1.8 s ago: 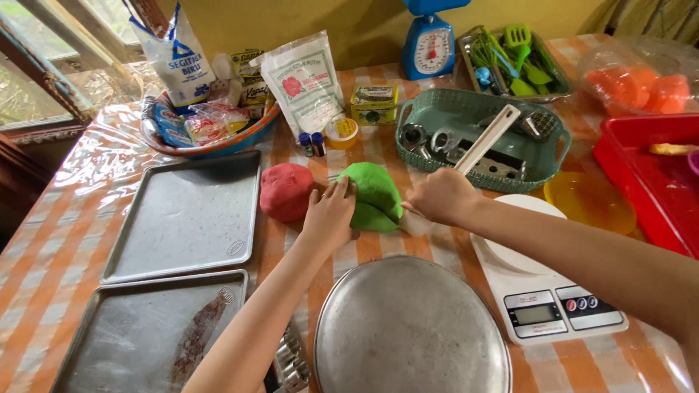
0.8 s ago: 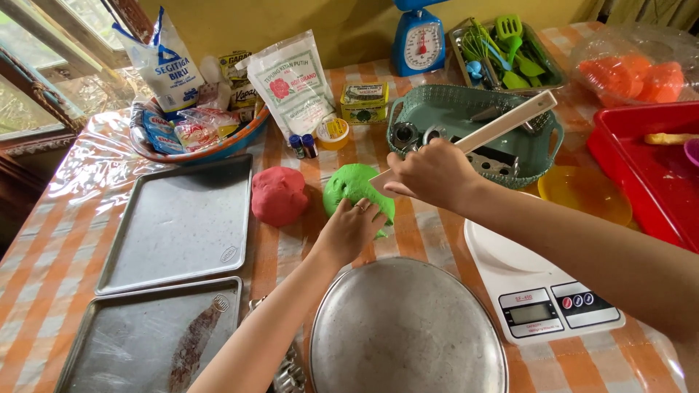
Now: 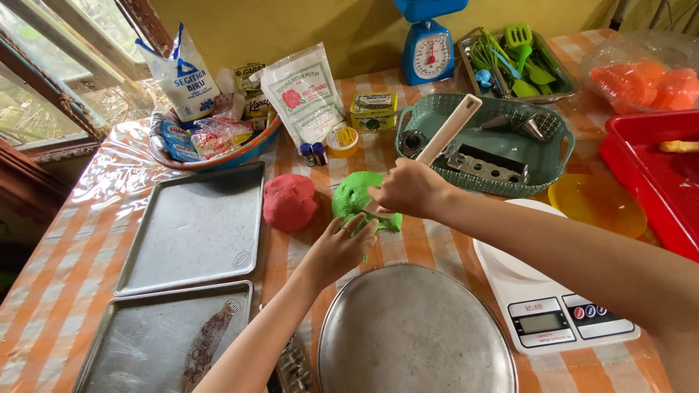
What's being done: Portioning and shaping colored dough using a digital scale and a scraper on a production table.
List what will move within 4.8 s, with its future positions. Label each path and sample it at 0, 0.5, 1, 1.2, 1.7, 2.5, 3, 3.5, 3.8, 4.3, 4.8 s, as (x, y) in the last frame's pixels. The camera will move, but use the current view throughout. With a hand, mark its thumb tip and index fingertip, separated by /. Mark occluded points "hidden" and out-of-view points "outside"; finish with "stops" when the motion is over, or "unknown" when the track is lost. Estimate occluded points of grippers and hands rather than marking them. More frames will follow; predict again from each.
white plastic spatula: (424, 159) (349, 170) (382, 170) (391, 178) (424, 159) (344, 163) (356, 170) (369, 171) (396, 168) (409, 172) (348, 170)
large green dough wedge: hidden hidden hidden hidden (349, 234) (350, 236) (351, 242) (349, 244) (352, 236) (348, 239) (338, 243)
left hand: (363, 239)/(365, 244) (350, 241)/(357, 250) (348, 245)/(356, 252) (345, 247)/(350, 254) (359, 250)/(330, 220) (353, 257)/(331, 249) (349, 260)/(329, 253) (353, 259)/(326, 259) (364, 250)/(340, 240) (347, 261)/(338, 237) (338, 263)/(330, 240)
right hand: (386, 212)/(391, 195) (345, 206)/(355, 215) (363, 201)/(370, 213) (369, 210)/(376, 221) (370, 199)/(384, 204) (331, 195)/(342, 207) (345, 203)/(353, 217) (358, 203)/(364, 218) (379, 205)/(387, 216) (363, 225)/(384, 217) (331, 200)/(336, 209)

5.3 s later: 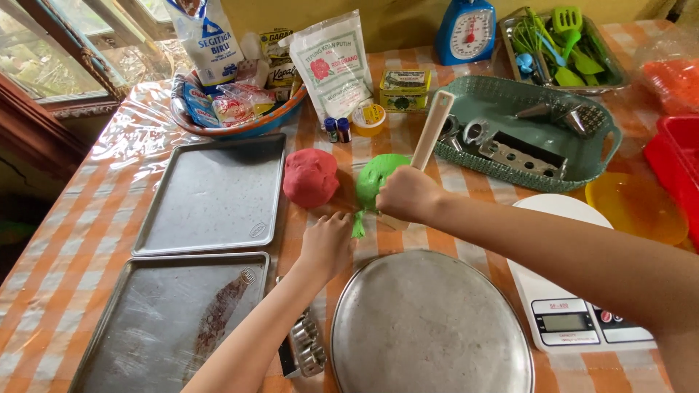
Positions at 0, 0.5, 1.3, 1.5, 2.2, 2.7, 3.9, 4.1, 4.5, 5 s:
white plastic spatula: (419, 160) (430, 206) (439, 240) stops
large green dough wedge: (357, 227) (330, 227) (352, 273) (352, 279) (352, 282) (350, 281) (455, 355) (563, 247) (608, 217) (574, 222)
left hand: (350, 246)/(347, 221) (316, 211)/(323, 210) (371, 281)/(354, 246) (370, 284)/(355, 252) (370, 289)/(355, 257) (368, 290)/(353, 257) outside/(444, 323) (414, 347)/(397, 305) (449, 383)/(451, 391) (431, 366)/(449, 390)
right hand: (393, 198)/(404, 207) (396, 220)/(378, 201) (557, 288)/(544, 279) (625, 318)/(608, 310) (628, 322)/(614, 326) (646, 321)/(641, 320) outside/(460, 365) (570, 303)/(559, 259) (629, 229)/(623, 206) (589, 237)/(585, 206)

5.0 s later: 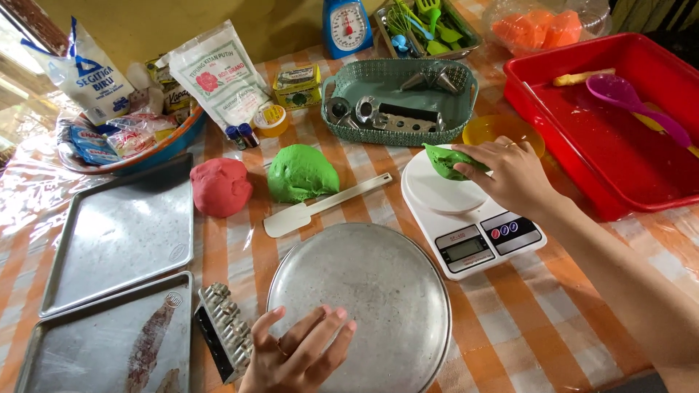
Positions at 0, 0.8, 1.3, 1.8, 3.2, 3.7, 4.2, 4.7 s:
white plastic spatula: (327, 203) (327, 203) (327, 203) (327, 203) (332, 204) (309, 140) (311, 140) (284, 143)
left hand: (340, 315)/(352, 329) (344, 319)/(348, 325) (344, 321)/(348, 325) (344, 322)/(349, 326) (228, 201)/(224, 181) (227, 177)/(213, 159) (277, 224)/(279, 198) (290, 204)/(266, 191)
right hand: (459, 170)/(453, 145) (459, 165)/(468, 133) (496, 142)/(499, 114) (496, 142)/(499, 116) (308, 228)/(312, 207) (277, 151)/(282, 152) (288, 174)/(300, 176) (276, 174)/(280, 183)

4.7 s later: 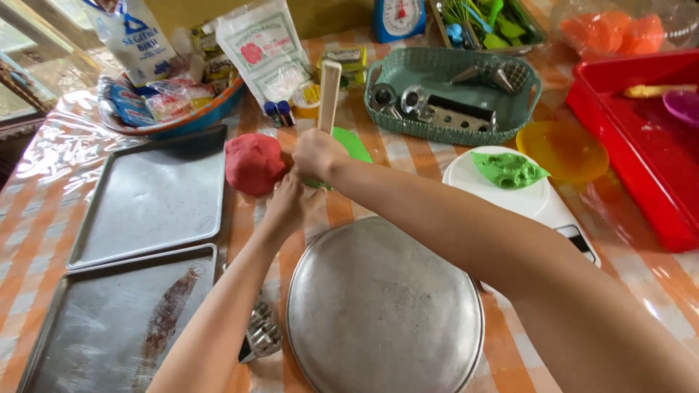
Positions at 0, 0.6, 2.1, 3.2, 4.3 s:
white plastic spatula: (325, 126) (372, 127) (387, 104) (356, 126) (342, 116)
small green dough piece: hidden hidden hidden (316, 185) (303, 199)
left hand: (326, 189)/(301, 173) (335, 183)/(304, 171) (331, 192)/(297, 163) (334, 189)/(304, 194) (295, 209)/(295, 207)
right hand: (313, 156)/(316, 167) (332, 171)/(339, 168) (344, 161)/(353, 145) (321, 182)/(330, 167) (323, 182)/(330, 161)

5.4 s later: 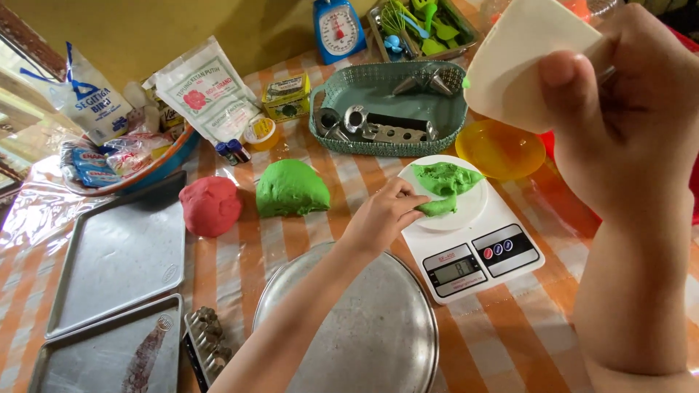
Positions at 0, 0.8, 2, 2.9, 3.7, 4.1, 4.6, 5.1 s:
white plastic spatula: (595, 60) (596, 62) (568, 78) (490, 146) (505, 153) (500, 154) (557, 163) (567, 165)
small green dough piece: (438, 205) (436, 203) (436, 203) (417, 210) (424, 209) (395, 217) (291, 243) (273, 238)
left hand: (419, 216)/(428, 196) (382, 216)/(380, 201) (409, 212)/(424, 187) (427, 219)/(422, 209) (431, 220)/(420, 208) (403, 228)/(399, 217) (303, 253)/(306, 229) (285, 249)/(282, 223)
right hand: (561, 59)/(594, 102) (559, 55)/(563, 57) (508, 63)/(575, 114) (445, 182)/(443, 197) (455, 189)/(460, 198) (453, 191)/(461, 198) (442, 179)/(483, 188) (445, 181)/(480, 189)

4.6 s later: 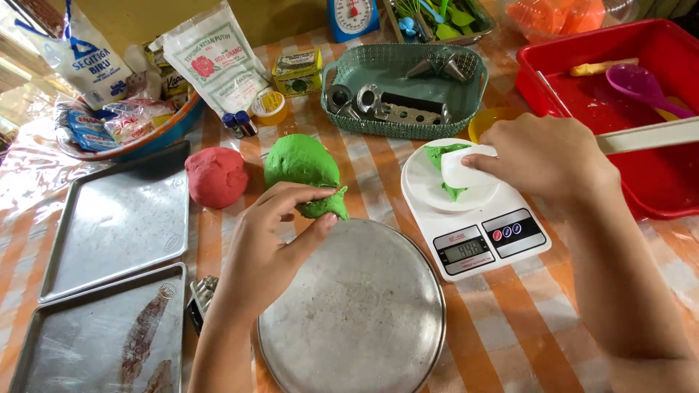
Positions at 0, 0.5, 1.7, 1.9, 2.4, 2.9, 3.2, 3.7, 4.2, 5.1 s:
white plastic spatula: (584, 146) (597, 147) (548, 164) (523, 171) (577, 155) (616, 149) (620, 150) (636, 143) (650, 141) (658, 134)
small green dough piece: (325, 204) (308, 198) (430, 192) (426, 195) (379, 179) (320, 204) (319, 207) (318, 212) stops
left hand: (335, 217)/(336, 195) (316, 212)/(312, 187) (425, 196)/(430, 189) (429, 199)/(431, 192) (387, 193)/(384, 180) (312, 212)/(322, 199) (320, 210)/(323, 202) (319, 216)/(316, 206) (398, 213)/(396, 151) (426, 182)/(433, 180)
right hand: (466, 157)/(504, 169) (472, 158)/(503, 169) (461, 182)/(468, 189) (461, 185)/(459, 195) (465, 160)/(481, 169) (486, 143)/(528, 152) (494, 142)/(530, 154) (516, 132)/(542, 125) (523, 127)/(556, 137) (535, 117)/(561, 125)

